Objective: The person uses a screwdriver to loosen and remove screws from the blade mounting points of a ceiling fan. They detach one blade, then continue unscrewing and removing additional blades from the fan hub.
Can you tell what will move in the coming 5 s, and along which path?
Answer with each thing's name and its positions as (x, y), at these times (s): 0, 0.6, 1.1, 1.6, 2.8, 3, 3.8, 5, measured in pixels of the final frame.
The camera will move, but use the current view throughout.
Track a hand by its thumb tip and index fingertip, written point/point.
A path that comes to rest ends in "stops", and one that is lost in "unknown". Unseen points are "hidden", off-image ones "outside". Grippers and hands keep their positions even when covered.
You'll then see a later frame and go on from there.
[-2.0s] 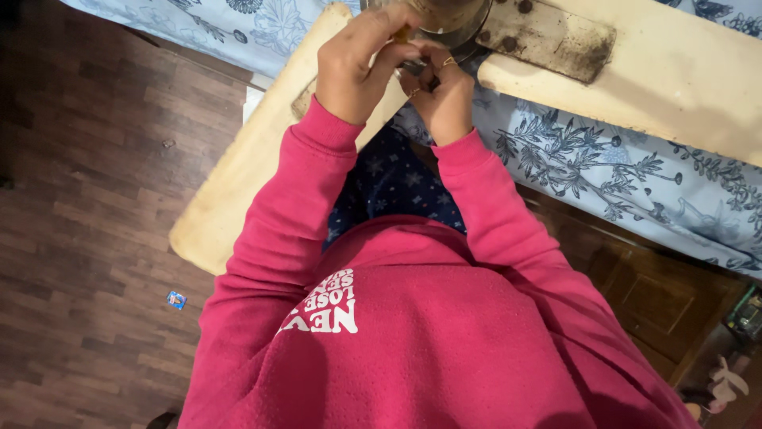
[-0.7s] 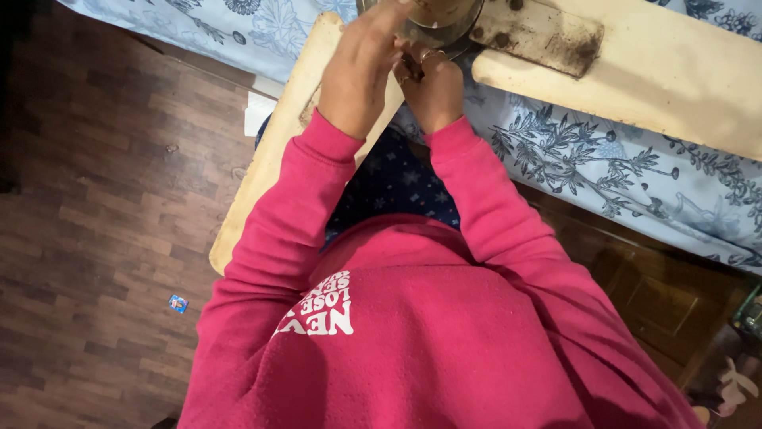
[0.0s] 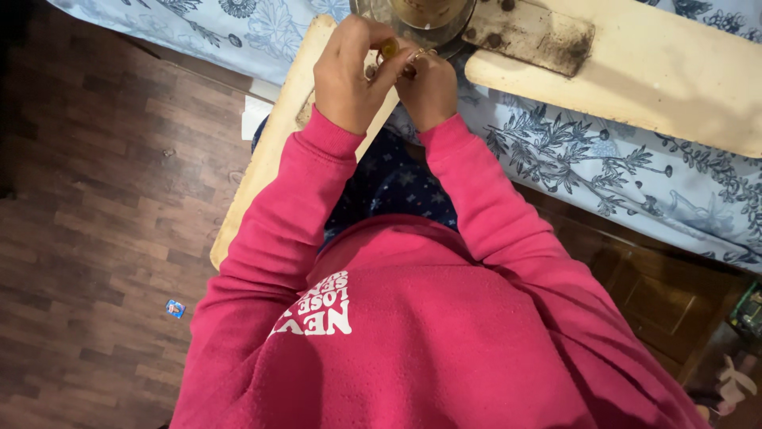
left hand: (408, 48)/(389, 31) (403, 49)/(391, 25) (391, 75)/(418, 44) (409, 72)/(412, 47) (388, 88)/(399, 59) (392, 76)/(388, 53) (383, 74)/(384, 44) (381, 78)/(385, 36)
right hand: (401, 69)/(408, 68) (397, 66)/(403, 53) (401, 70)/(405, 71) (396, 70)/(395, 61) (390, 79)/(396, 78) (395, 78)/(396, 71) (388, 79)/(391, 57) (398, 78)/(401, 74)

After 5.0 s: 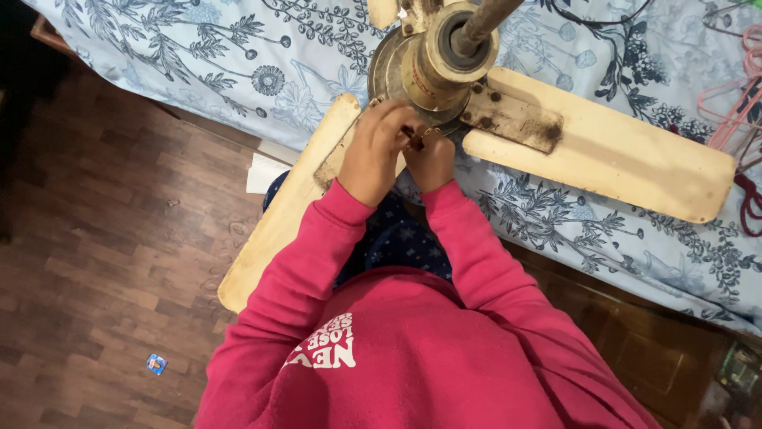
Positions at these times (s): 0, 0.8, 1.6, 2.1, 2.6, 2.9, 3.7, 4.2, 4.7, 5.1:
yellow-handled screwdriver: hidden (415, 135) (413, 132) (411, 141) (405, 122) (402, 111) stops
left hand: (398, 140)/(407, 109) (405, 142)/(415, 116) (415, 146)/(418, 118) (417, 148)/(411, 132) (415, 147)/(427, 131) (415, 121)/(404, 100) (419, 121)/(404, 104) (407, 124)/(414, 100) (406, 122)/(417, 101) (426, 120)/(399, 105)
right hand: (408, 138)/(411, 135) (406, 135)/(411, 133) (410, 135)/(408, 119) (408, 132)/(407, 113) (410, 129)/(409, 115) (410, 126)/(412, 108) (412, 128)/(412, 105) (408, 123)/(410, 106) (412, 124)/(412, 104) (414, 128)/(414, 115)

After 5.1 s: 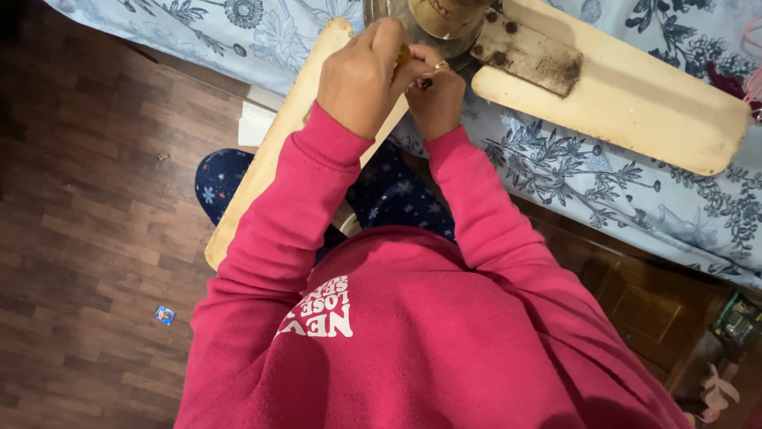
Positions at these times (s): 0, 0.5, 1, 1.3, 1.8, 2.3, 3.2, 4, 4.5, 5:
yellow-handled screwdriver: (402, 55) hidden hidden hidden (408, 46) (398, 41) (250, 60) hidden hidden hidden
cream fan blade with metal bracket: (281, 143) (281, 143) (281, 143) (281, 143) (281, 143) (281, 143) (281, 143) (320, 146) (314, 146) (333, 153)
left hand: (424, 66)/(393, 46) (411, 75)/(415, 58) (410, 33)/(391, 33) (413, 74)/(403, 48) (412, 48)/(379, 47) (387, 44)/(382, 26) (228, 58)/(225, 58) (245, 98)/(228, 92) (253, 109)/(235, 105) (274, 137)/(259, 133)
right hand: (411, 80)/(411, 63) (412, 73)/(415, 50) (406, 63)/(411, 43) (410, 62)/(414, 39) (407, 64)/(414, 43) (408, 54)/(415, 43) (400, 59)/(426, 41) (375, 136)/(401, 67) (378, 105)/(394, 61) (404, 41)/(420, 40)

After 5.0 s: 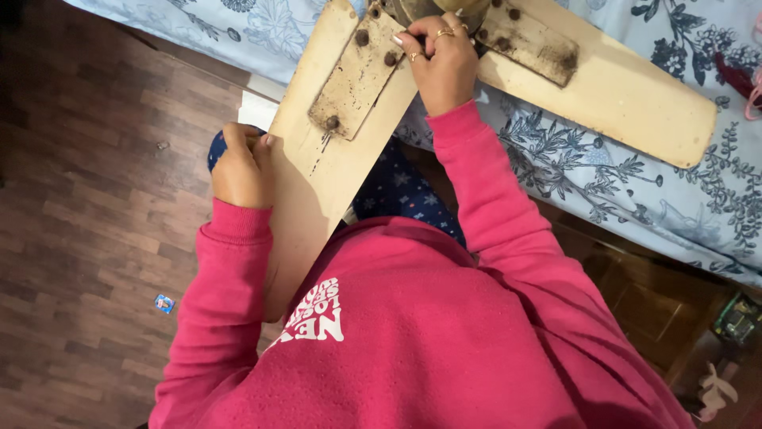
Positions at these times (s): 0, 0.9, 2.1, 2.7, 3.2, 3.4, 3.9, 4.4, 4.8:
yellow-handled screwdriver: hidden hidden (268, 128) (271, 140) (267, 150) hidden hidden hidden outside
cream fan blade with metal bracket: (319, 161) (312, 160) (316, 158) (315, 167) (303, 175) (282, 173) (164, 75) outside outside
left hand: (265, 138)/(249, 134) (271, 137)/(255, 136) (245, 125)/(252, 129) (252, 131)/(259, 137) (253, 149)/(258, 144) (235, 155)/(243, 146) (221, 193)/(221, 176) (212, 37)/(210, 42) (226, 6)/outside
right hand: (397, 35)/(413, 34) (400, 27)/(404, 15) (389, 29)/(401, 23) (435, 43)/(436, 48) (368, 139)/(374, 159) (350, 129)/(350, 148) outside outside outside

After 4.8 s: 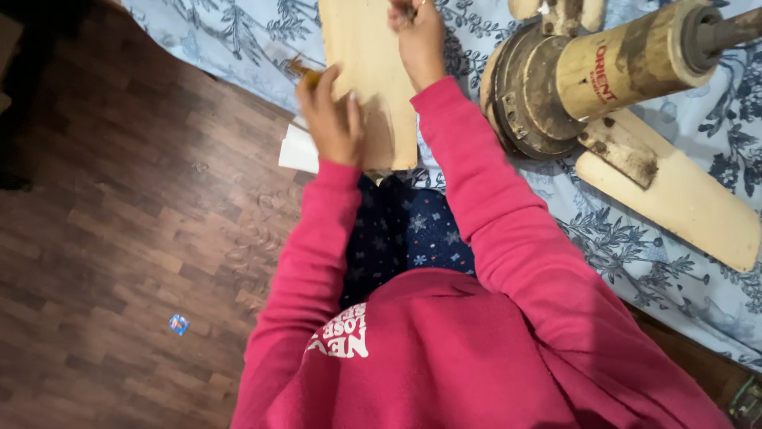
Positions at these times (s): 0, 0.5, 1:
yellow-handled screwdriver: (307, 76) (325, 12) hidden
left hand: (353, 91)/(330, 64) (354, 51)/(346, 6) (358, 48)/(347, 10)
right hand: (395, 6)/outside (382, 9)/(380, 3) (424, 12)/(424, 11)

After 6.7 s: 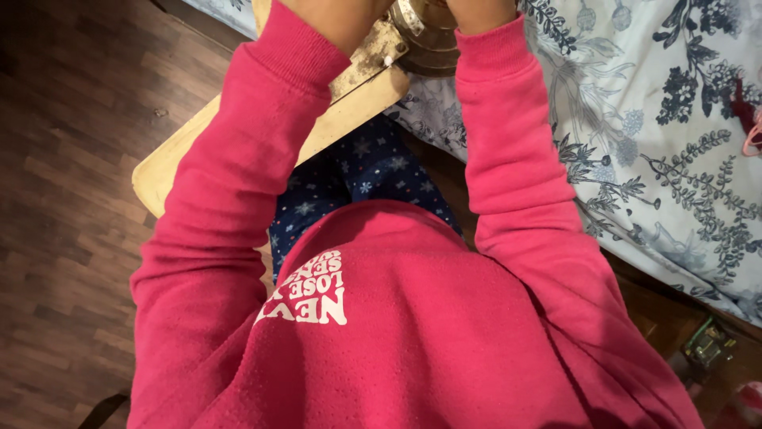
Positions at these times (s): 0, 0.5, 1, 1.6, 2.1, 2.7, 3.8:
ceiling fan with downrod: hidden hidden (437, 9) outside outside (442, 1) (474, 58)

